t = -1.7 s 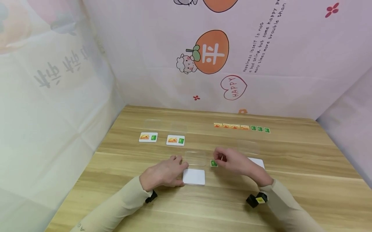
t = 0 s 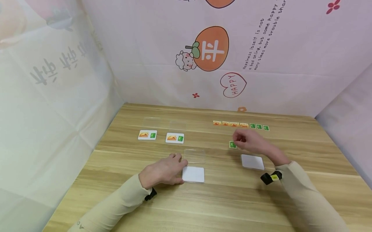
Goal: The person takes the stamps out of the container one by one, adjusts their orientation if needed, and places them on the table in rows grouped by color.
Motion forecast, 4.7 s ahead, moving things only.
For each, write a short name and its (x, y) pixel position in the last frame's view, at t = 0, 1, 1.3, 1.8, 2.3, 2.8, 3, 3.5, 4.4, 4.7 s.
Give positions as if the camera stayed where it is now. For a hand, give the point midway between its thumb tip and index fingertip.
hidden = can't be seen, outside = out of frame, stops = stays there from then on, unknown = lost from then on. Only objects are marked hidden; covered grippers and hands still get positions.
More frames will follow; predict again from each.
green stamp: (232, 144) (247, 140) (249, 139) (252, 137) (256, 136) (261, 134) (263, 133) (266, 132) (274, 131) (274, 132)
right hand: (239, 143) (253, 138) (255, 137) (258, 135) (262, 134) (265, 132) (267, 131) (271, 130) (279, 129) (279, 129)

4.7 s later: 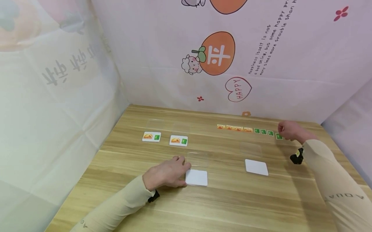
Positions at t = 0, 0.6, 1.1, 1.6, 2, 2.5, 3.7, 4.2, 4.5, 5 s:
left hand: (191, 177) (191, 177) (191, 178) (191, 177) (191, 177) (191, 177) (192, 177) (191, 170) (190, 162) (184, 153)
right hand: (284, 134) (284, 134) (283, 133) (282, 133) (282, 133) (282, 132) (279, 132) (275, 132) (273, 132) (271, 132)

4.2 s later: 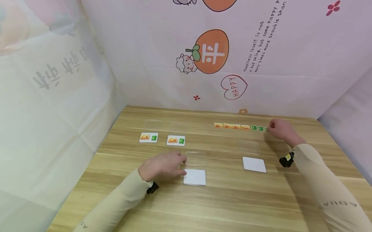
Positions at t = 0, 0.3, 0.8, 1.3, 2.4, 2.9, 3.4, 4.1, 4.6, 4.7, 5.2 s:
left hand: (189, 169) (188, 161) (181, 153) (180, 147) (178, 138) stops
right hand: (272, 129) (270, 129) (268, 128) (262, 128) (248, 129) (237, 131) (221, 133) (204, 137) (195, 138) (193, 138) (187, 137)

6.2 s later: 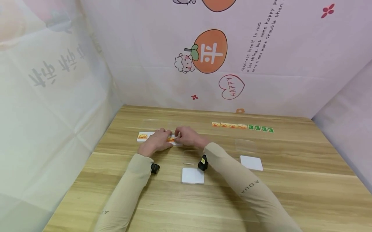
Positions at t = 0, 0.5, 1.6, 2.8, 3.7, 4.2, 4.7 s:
orange stamp: (171, 139) (172, 139) (171, 140) (173, 138) (175, 136) (179, 130) (184, 126)
right hand: (179, 139) (177, 139) (178, 139) (181, 137) (182, 133) (186, 129) (191, 125)

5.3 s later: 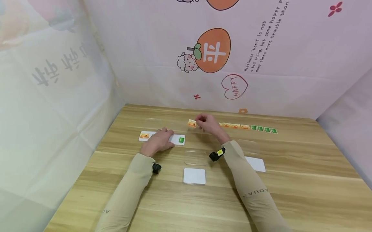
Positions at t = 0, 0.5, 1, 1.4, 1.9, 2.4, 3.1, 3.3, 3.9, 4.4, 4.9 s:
orange stamp: (192, 123) (196, 122) (201, 122) (203, 124) (208, 124) stops
right hand: (200, 122) (203, 120) (208, 120) (211, 122) (214, 121) stops

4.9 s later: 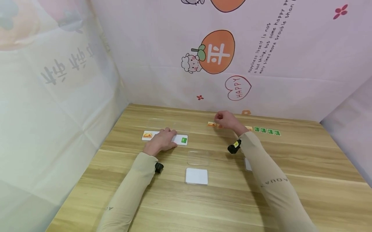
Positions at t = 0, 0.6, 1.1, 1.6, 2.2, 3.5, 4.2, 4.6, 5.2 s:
right hand: (218, 120) (213, 122) (210, 124) (205, 127) (202, 129) (189, 134) (188, 138) (187, 139) (187, 141)

